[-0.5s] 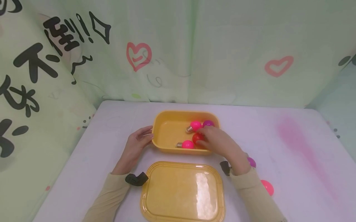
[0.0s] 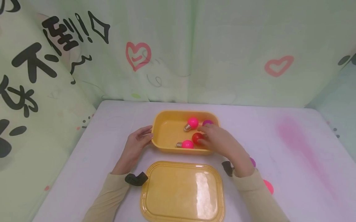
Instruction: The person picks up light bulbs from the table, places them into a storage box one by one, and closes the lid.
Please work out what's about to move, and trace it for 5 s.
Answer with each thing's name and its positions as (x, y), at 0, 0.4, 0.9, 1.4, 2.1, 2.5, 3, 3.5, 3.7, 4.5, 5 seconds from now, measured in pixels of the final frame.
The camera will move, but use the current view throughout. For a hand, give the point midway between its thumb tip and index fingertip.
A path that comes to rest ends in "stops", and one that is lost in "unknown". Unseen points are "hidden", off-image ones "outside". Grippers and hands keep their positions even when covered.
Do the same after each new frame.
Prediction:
purple light bulb: (253, 162) (253, 162) (253, 162) (253, 162) (253, 162) (248, 162) (246, 157) (242, 147) (241, 145) (223, 137) (212, 137)
right hand: (203, 138) (207, 138) (216, 140) (229, 142) (240, 150) (242, 153) (241, 155) (239, 150) (236, 147) (219, 139) (209, 138)

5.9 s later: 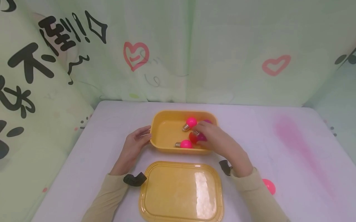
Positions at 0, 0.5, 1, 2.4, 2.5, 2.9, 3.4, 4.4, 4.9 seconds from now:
purple light bulb: (201, 136) (197, 137) (194, 136) (198, 143) stops
right hand: (199, 139) (195, 140) (192, 138) (200, 141) (201, 141) (210, 143) (220, 143) (245, 158) (251, 170)

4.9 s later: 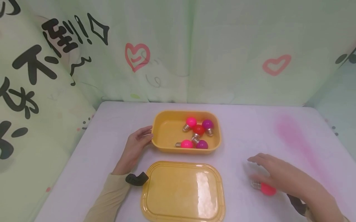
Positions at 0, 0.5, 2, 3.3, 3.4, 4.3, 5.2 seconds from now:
coral pink light bulb: (265, 187) (265, 184) (247, 159) (215, 136) (213, 135) (202, 133) (196, 133)
right hand: (252, 169) (257, 180) (238, 159) (210, 139) (209, 138) (199, 137) (195, 135)

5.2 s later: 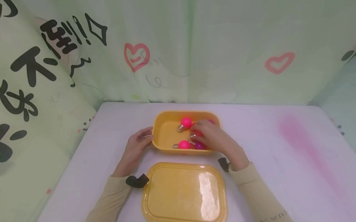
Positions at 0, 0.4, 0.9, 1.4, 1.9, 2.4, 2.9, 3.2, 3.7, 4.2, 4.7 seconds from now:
coral pink light bulb: (197, 134) (198, 134) (203, 135) stops
left hand: (159, 132) (159, 132) (159, 132) (157, 133) (152, 137) (149, 146) (150, 156) (151, 162) (153, 170) (154, 172) (153, 175)
right hand: (196, 136) (197, 137) (202, 137) (208, 137) (216, 142) (227, 151) (227, 165) (225, 172) (224, 181) stops

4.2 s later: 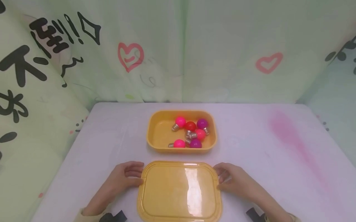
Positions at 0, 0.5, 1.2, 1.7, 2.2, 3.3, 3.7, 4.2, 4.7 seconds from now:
yellow box lid: (180, 191) (180, 191) (180, 188) (181, 182) (182, 170) (182, 144) (181, 136) (180, 132) (182, 129)
left hand: (149, 171) (149, 174) (150, 169) (148, 161) (147, 152) (140, 134) (137, 129) (138, 125) (144, 127)
right hand: (219, 177) (219, 177) (219, 171) (222, 163) (224, 154) (231, 135) (233, 131) (231, 132) (228, 127)

